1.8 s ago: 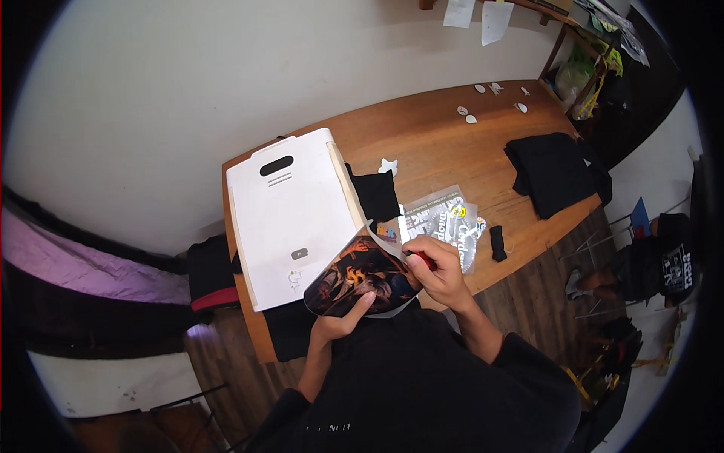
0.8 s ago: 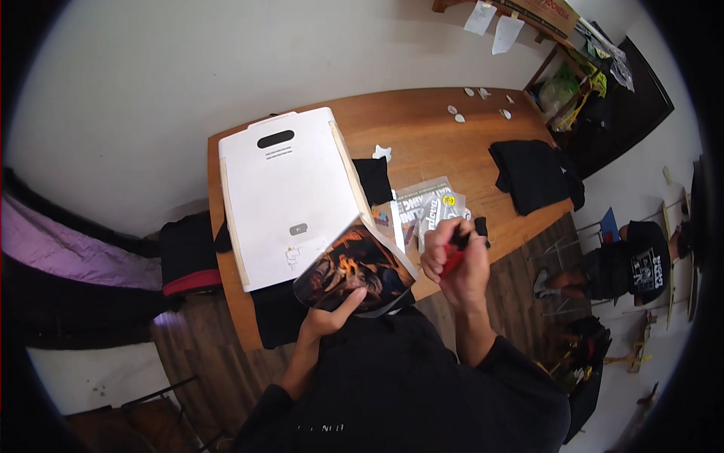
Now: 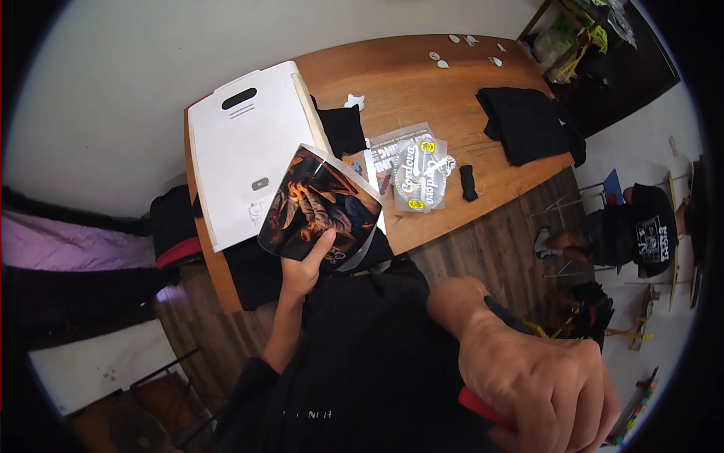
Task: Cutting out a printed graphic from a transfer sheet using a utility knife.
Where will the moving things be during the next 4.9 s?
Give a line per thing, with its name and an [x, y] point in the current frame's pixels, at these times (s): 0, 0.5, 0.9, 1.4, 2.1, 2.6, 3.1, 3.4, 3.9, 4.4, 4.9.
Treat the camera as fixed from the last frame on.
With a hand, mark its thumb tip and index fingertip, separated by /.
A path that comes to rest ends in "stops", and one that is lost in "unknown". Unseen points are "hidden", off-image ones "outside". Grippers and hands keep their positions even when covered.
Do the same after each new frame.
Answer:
dark photo-print transfer sheet: [321, 208] [396, 207] [412, 219] [400, 221] [285, 210] [271, 194] [315, 171] [339, 163] [326, 144] [310, 132] [305, 137]
red and black cutter: [484, 408] [602, 316] [598, 286] [478, 202] [411, 191] [376, 217] [406, 200] [417, 191] [403, 176] hidden hidden
left hand: [329, 235]/[319, 209] [403, 226]/[389, 206] [425, 236]/[416, 220] [407, 247]/[392, 221] [314, 234]/[313, 213] [308, 210]/[303, 188] [357, 188]/[337, 157] [379, 179]/[358, 146] [363, 161]/[344, 131] [344, 149]/[325, 122] [341, 153]/[323, 123]
right hand: [588, 447]/[577, 447] [661, 311]/[654, 321] [651, 266]/[646, 278] [458, 210]/[450, 191] [388, 180]/[379, 183] [377, 210]/[364, 190] [403, 204]/[391, 189] [410, 195]/[400, 185] [393, 180]/[386, 168] [378, 170]/[371, 160] [380, 171]/[369, 168]

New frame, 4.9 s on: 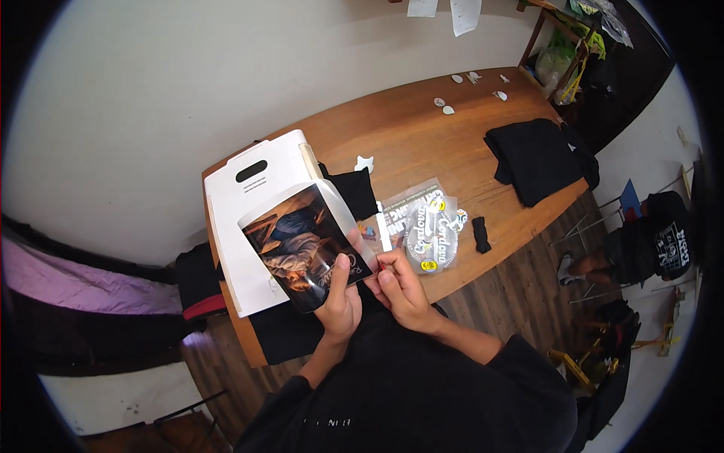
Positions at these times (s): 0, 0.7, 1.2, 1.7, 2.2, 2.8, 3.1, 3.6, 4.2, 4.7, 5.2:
dark photo-print transfer sheet: [305, 243] [311, 246] [313, 247] [316, 244] [317, 244] [318, 245] [316, 245] [300, 249] [284, 256] stops
red and black cutter: hidden hidden hidden [391, 267] [392, 269] [393, 267] [392, 266] [486, 238] [439, 263] [451, 247] [465, 253]
left hand: [339, 258]/[321, 228] [345, 263]/[327, 229] [346, 260]/[330, 229] [349, 259]/[333, 228] [350, 261]/[337, 230] [351, 262]/[338, 228] [351, 262]/[337, 228] [331, 261]/[313, 233] [308, 258]/[297, 237] [305, 255]/[293, 235] unknown
right hand: [376, 269]/[367, 265] [377, 276]/[371, 265] [380, 271]/[374, 262] [381, 271]/[376, 261] [380, 274]/[377, 260] [381, 275]/[378, 261] [382, 270]/[377, 263] [505, 220]/[487, 216] [436, 264]/[438, 253] [445, 244]/[448, 239] [452, 250]/[457, 248]

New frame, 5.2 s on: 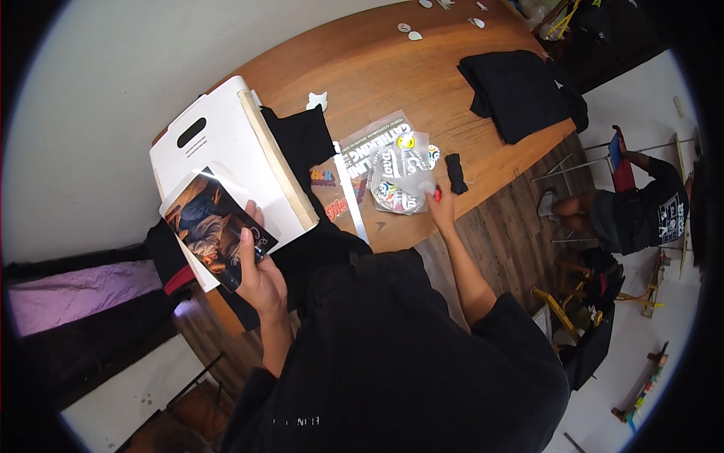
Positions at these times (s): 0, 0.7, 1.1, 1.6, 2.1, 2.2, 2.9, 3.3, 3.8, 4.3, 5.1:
dark photo-print transfer sheet: [213, 234] [216, 229] [214, 232] [216, 229] [219, 225] [220, 223] [221, 223] [222, 224] [229, 222] [226, 226] [254, 213]
red and black cutter: [438, 195] [433, 184] [395, 183] [391, 184] hidden hidden hidden hidden [407, 192] [423, 192] [364, 219]
clear Cordova transfer sheet with yellow logos: [402, 169] [395, 179] [386, 178] [381, 172] [371, 172] [366, 173] [361, 177] [359, 178] [367, 185] [369, 187] [358, 188]
right hand: [424, 192]/[429, 189] [415, 181]/[432, 179] [380, 189]/[397, 177] [378, 194]/[393, 174] [385, 192]/[384, 180] [381, 190]/[378, 182] [377, 194]/[373, 183] [376, 197]/[373, 185] [397, 189]/[401, 174] [417, 170]/[414, 163] [362, 189]/[335, 185]

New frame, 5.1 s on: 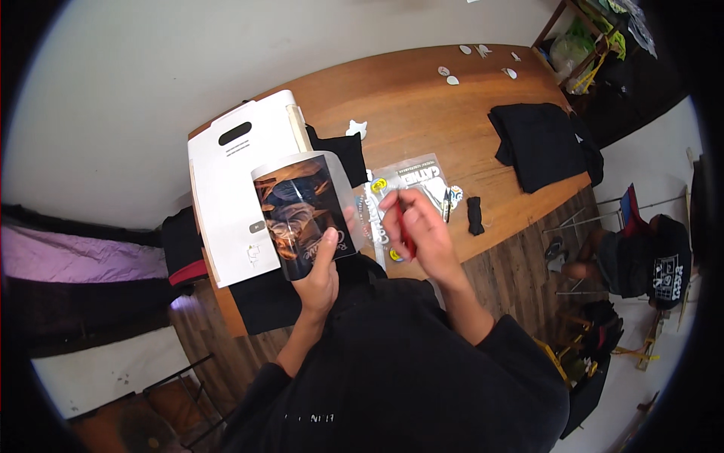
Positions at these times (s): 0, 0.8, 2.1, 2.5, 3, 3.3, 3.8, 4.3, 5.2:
dark photo-print transfer sheet: [305, 213] [302, 213] [307, 213] [308, 213] [303, 212] [301, 213] [302, 214] [318, 212] [281, 228]
red and black cutter: [405, 232] [375, 241] hidden hidden hidden hidden hidden [398, 237] [369, 247]
left hand: [333, 232]/[320, 202] [332, 233]/[314, 204] [338, 229]/[318, 201] [335, 227]/[317, 198] [337, 231]/[321, 202] [333, 233]/[316, 200] [333, 232]/[316, 199] [341, 234]/[325, 211] [326, 239]/[311, 225]
right hand: [408, 206]/[383, 200] [368, 248]/[363, 233] [368, 237]/[363, 235] [378, 232]/[368, 233] [362, 238]/[358, 233] [362, 238]/[358, 233] [363, 236]/[358, 234] [372, 232]/[375, 224] [361, 252]/[347, 245]

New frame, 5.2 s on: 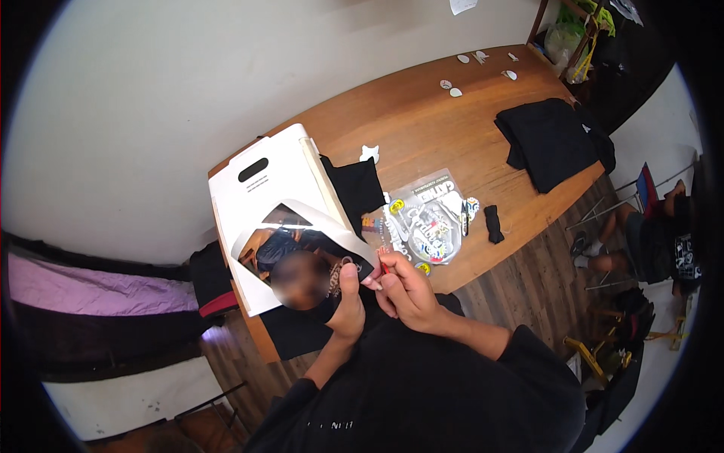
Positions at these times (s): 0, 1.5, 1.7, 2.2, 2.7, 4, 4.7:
dark photo-print transfer sheet: [303, 258] [309, 252] [311, 253] [315, 251] [314, 252] [318, 251] [327, 247]
left hand: [345, 265]/[330, 253] [356, 265]/[348, 254] [354, 265]/[343, 255] stops
right hand: [379, 274]/[365, 269] [388, 269]/[374, 271] [386, 267]/[374, 268] [386, 266]/[374, 267] [387, 262]/[373, 265] [386, 264]/[378, 267] [396, 257]/[385, 264]

